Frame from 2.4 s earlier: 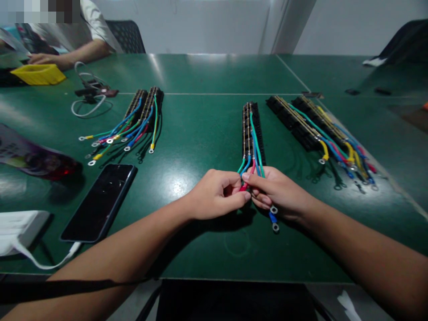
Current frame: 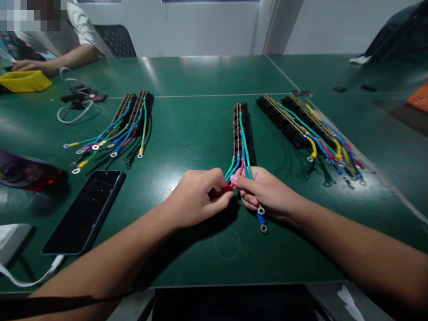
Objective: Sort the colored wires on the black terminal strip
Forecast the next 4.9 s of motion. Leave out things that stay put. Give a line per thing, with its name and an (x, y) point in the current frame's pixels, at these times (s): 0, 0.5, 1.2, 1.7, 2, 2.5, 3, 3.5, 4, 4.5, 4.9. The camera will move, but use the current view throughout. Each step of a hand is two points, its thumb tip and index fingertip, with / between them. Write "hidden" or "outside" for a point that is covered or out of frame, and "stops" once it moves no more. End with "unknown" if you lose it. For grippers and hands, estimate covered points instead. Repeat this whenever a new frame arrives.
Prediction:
left hand: (229, 194)/(224, 193) (230, 192)/(223, 195) (231, 192)/(224, 195) (231, 191)/(224, 196) (231, 192)/(224, 195) (231, 192)/(224, 195) (231, 191)/(224, 196) (238, 194)/(227, 196) (234, 193)/(224, 200) (238, 191)/(235, 203) (233, 186)/(237, 197)

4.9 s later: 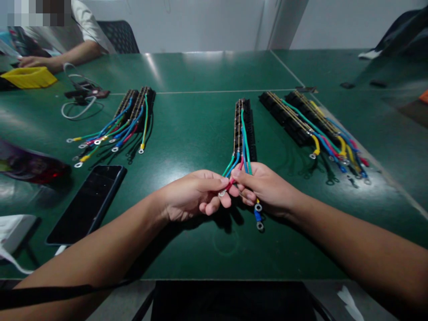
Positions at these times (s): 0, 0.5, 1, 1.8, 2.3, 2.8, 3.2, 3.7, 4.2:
left hand: (232, 182)/(236, 193) (234, 185)/(234, 198) (233, 189)/(224, 197) stops

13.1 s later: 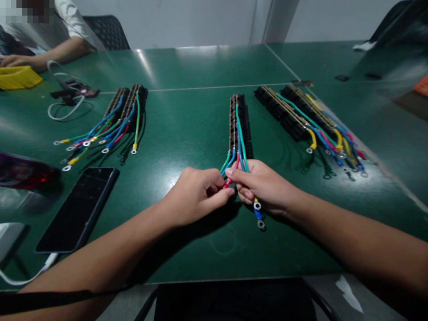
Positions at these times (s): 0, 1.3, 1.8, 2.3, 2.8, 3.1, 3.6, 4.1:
left hand: (230, 192)/(222, 195) (228, 188)/(220, 195) (230, 193)/(222, 194) (229, 190)/(221, 194) (232, 193)/(222, 195) (233, 194)/(223, 194) (235, 191)/(226, 192) (232, 185)/(226, 175)

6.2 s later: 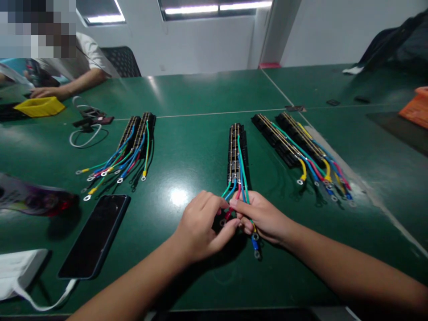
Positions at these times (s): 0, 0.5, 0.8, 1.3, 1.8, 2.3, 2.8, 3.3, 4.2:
left hand: (235, 221)/(229, 213) (229, 217)/(225, 221) (230, 217)/(226, 219) (231, 218)/(226, 219) (225, 210)/(219, 214) (212, 193)/(211, 194) (206, 190)/(208, 190) (221, 211)/(217, 212) (226, 219)/(219, 220)
right hand: (228, 200)/(234, 209) (227, 201)/(233, 208) (227, 201)/(232, 208) (226, 204)/(230, 209) (224, 207)/(230, 214) (229, 206)/(229, 205) (229, 207)/(231, 206) (226, 210)/(229, 204) (225, 200)/(231, 199)

